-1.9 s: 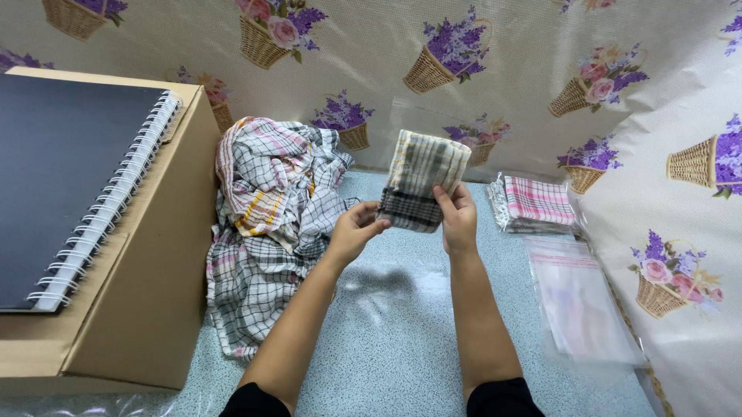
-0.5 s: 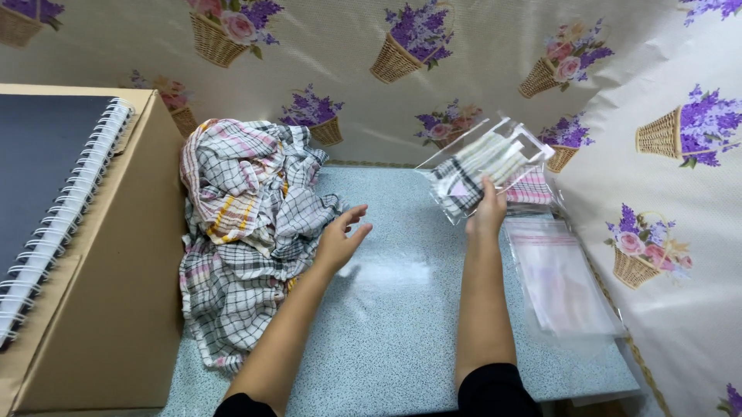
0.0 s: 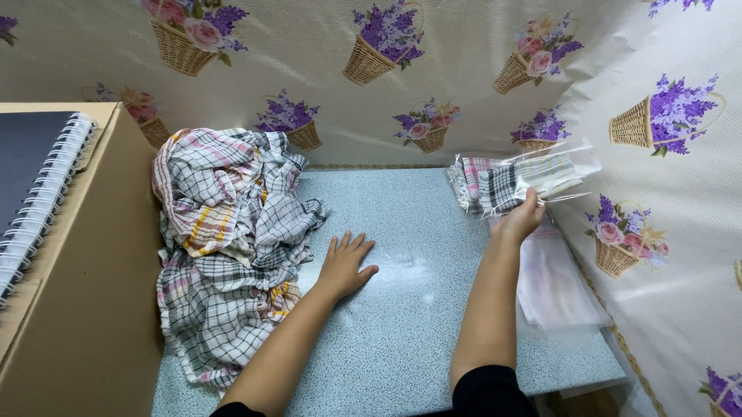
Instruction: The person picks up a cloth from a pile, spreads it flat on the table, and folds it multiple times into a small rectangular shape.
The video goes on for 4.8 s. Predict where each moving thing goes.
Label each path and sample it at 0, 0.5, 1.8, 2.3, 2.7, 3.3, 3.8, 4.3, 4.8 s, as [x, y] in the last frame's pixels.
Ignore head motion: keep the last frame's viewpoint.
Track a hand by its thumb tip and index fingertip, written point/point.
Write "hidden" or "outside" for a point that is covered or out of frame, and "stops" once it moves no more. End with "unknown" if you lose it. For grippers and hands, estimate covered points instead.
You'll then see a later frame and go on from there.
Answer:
folded plaid cloth in clear plastic bag: [536, 180] [494, 178] stops
bunch of crumpled checkered cloths: [230, 237] [230, 237] [230, 237] [231, 236] [227, 239] [238, 242] [240, 251] stops
left hand: [379, 267]/[374, 243] [378, 268]/[374, 243] [378, 268]/[374, 243] [292, 224]/[295, 217] [250, 205]/[258, 191] [244, 217]/[233, 203] [302, 247]/[307, 214] [209, 201]/[195, 179] [313, 264]/[271, 212]
right hand: [531, 201]/[536, 201] [513, 179]/[527, 191] [362, 216]/[370, 202] [363, 217]/[370, 205] [364, 217]/[371, 206] [364, 218]/[371, 207] [366, 228]/[369, 206] [379, 208]/[368, 199] [275, 186]/[283, 183]

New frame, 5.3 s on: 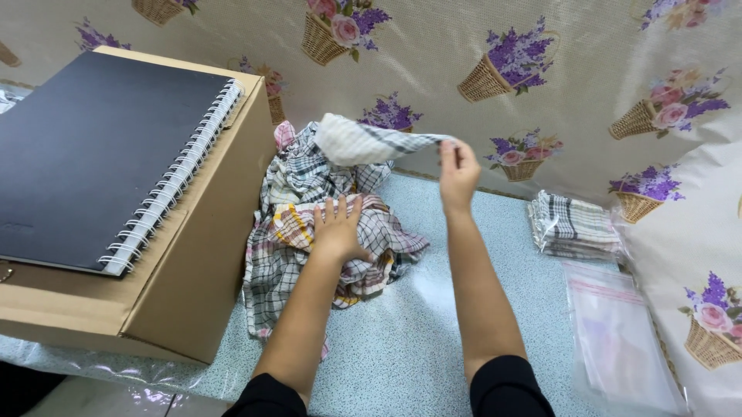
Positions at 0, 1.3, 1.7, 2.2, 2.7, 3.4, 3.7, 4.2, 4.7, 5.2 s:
white cloth with black striped borders: [371, 141] [478, 229] [483, 231] [475, 230] [475, 229] [472, 237] [470, 248] [470, 254] [503, 269] [468, 286]
bunch of crumpled checkered cloths: [325, 229] [319, 218] [313, 218] [311, 219] [314, 219] [319, 219] stops
left hand: [372, 263]/[357, 200] [391, 226]/[398, 197] [392, 225]/[400, 223] [316, 197]/[313, 199] [319, 193]/[313, 174] [327, 178]/[318, 162] [413, 213]/[409, 182] [443, 249]/[437, 244] [383, 267]/[391, 254] [383, 226]/[393, 226]
right hand: [447, 142]/[442, 142] [524, 187]/[514, 190] [539, 189]/[531, 194] [521, 188]/[513, 190] [515, 189]/[506, 188] [503, 191]/[494, 192] [455, 209]/[451, 208] [489, 201]/[486, 199] [623, 241]/[620, 237] [569, 223]/[566, 215]

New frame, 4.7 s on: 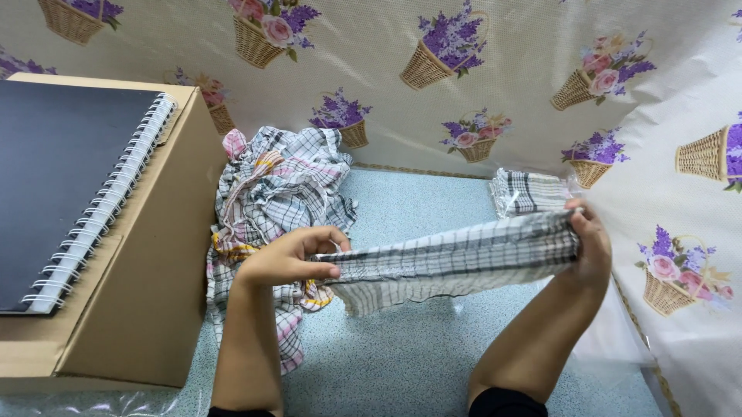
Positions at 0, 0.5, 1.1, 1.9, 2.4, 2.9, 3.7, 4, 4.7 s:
white cloth with black striped borders: [446, 264] [428, 281] [414, 211] [412, 222] [413, 227] [415, 228] [420, 232] stops
left hand: [340, 274]/[347, 259] [342, 231]/[351, 229] [403, 216]/[390, 193] [395, 236]/[378, 212] [413, 252]/[400, 225] [416, 257]/[396, 221] [408, 253]/[392, 227] [416, 254]/[397, 231] [402, 246]/[385, 221]
right hand: [569, 217]/[567, 213] [526, 203]/[522, 196] [414, 207]/[417, 191] [441, 216]/[448, 209] [457, 243]/[472, 241] [475, 239]/[485, 230] [489, 261]/[493, 240] [501, 265]/[499, 253] [399, 252]/[404, 234]

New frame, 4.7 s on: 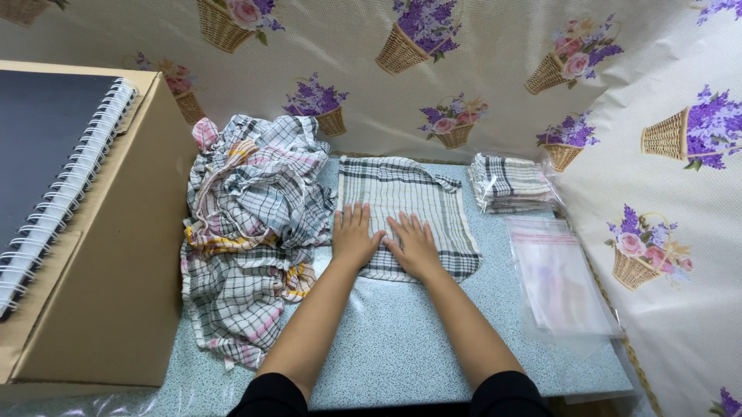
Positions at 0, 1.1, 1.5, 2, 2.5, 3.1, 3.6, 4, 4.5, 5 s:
left hand: [385, 231]/[368, 207] [370, 220]/[370, 202] [367, 210]/[367, 218] [385, 231]/[378, 211] [391, 228]/[378, 204] [394, 236]/[373, 209] [393, 234]/[370, 208] unknown
right hand: [383, 238]/[387, 219] [376, 256]/[383, 228] [342, 295]/[346, 271] [392, 241]/[410, 223] [422, 224]/[444, 213] [451, 219]/[467, 209] [465, 251]/[470, 255] [463, 234]/[468, 218] [481, 252]/[483, 244] [410, 228]/[411, 209]

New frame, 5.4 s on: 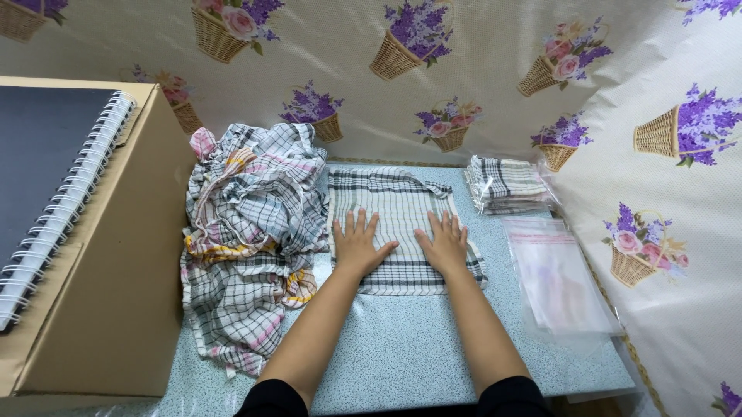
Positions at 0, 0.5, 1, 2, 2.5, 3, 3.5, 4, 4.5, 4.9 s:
white cloth with black striped borders: [397, 229] [396, 237] [393, 247] [390, 251] [395, 249] [392, 248] [393, 247] [391, 245] [393, 235] [387, 228]
left hand: [399, 242]/[376, 216] [397, 229]/[378, 220] [378, 211]/[364, 190] [376, 208]/[356, 189] [373, 204]/[357, 188] [374, 203]/[356, 186] [379, 205]/[352, 186] [376, 204]/[352, 183] [389, 225]/[390, 215] [385, 237]/[362, 207]
right hand: [415, 227]/[428, 215] [415, 224]/[422, 211] [415, 199]/[420, 204] [409, 199]/[421, 189] [375, 204]/[382, 193] [413, 197]/[428, 187] [376, 208]/[388, 190] [405, 199]/[420, 188] [394, 214]/[397, 200] [396, 225]/[406, 206]

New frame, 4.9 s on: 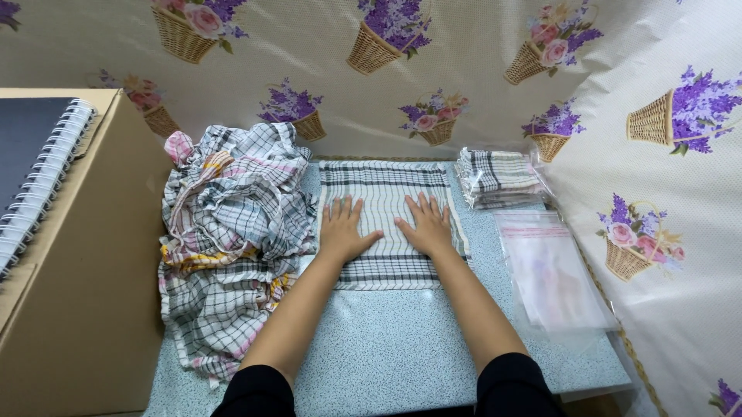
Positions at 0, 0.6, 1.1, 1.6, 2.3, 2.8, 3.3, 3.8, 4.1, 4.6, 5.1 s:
left hand: [384, 232]/[361, 202] [382, 230]/[368, 208] [387, 232]/[367, 206] [376, 235]/[358, 207] [393, 241]/[378, 212] [395, 243]/[378, 211] [398, 250]/[377, 213] [454, 302]/[453, 278] [458, 295]/[460, 286] [440, 289]/[461, 272] [431, 272]/[430, 267]
right hand: [395, 219]/[405, 198] [383, 225]/[387, 208] [417, 220]/[429, 203] [417, 219]/[430, 202] [399, 232]/[408, 214] [445, 226]/[458, 213] [452, 237]/[466, 229] [449, 240]/[456, 244] [447, 224]/[458, 216] [444, 198]/[450, 191] [440, 197]/[450, 194]

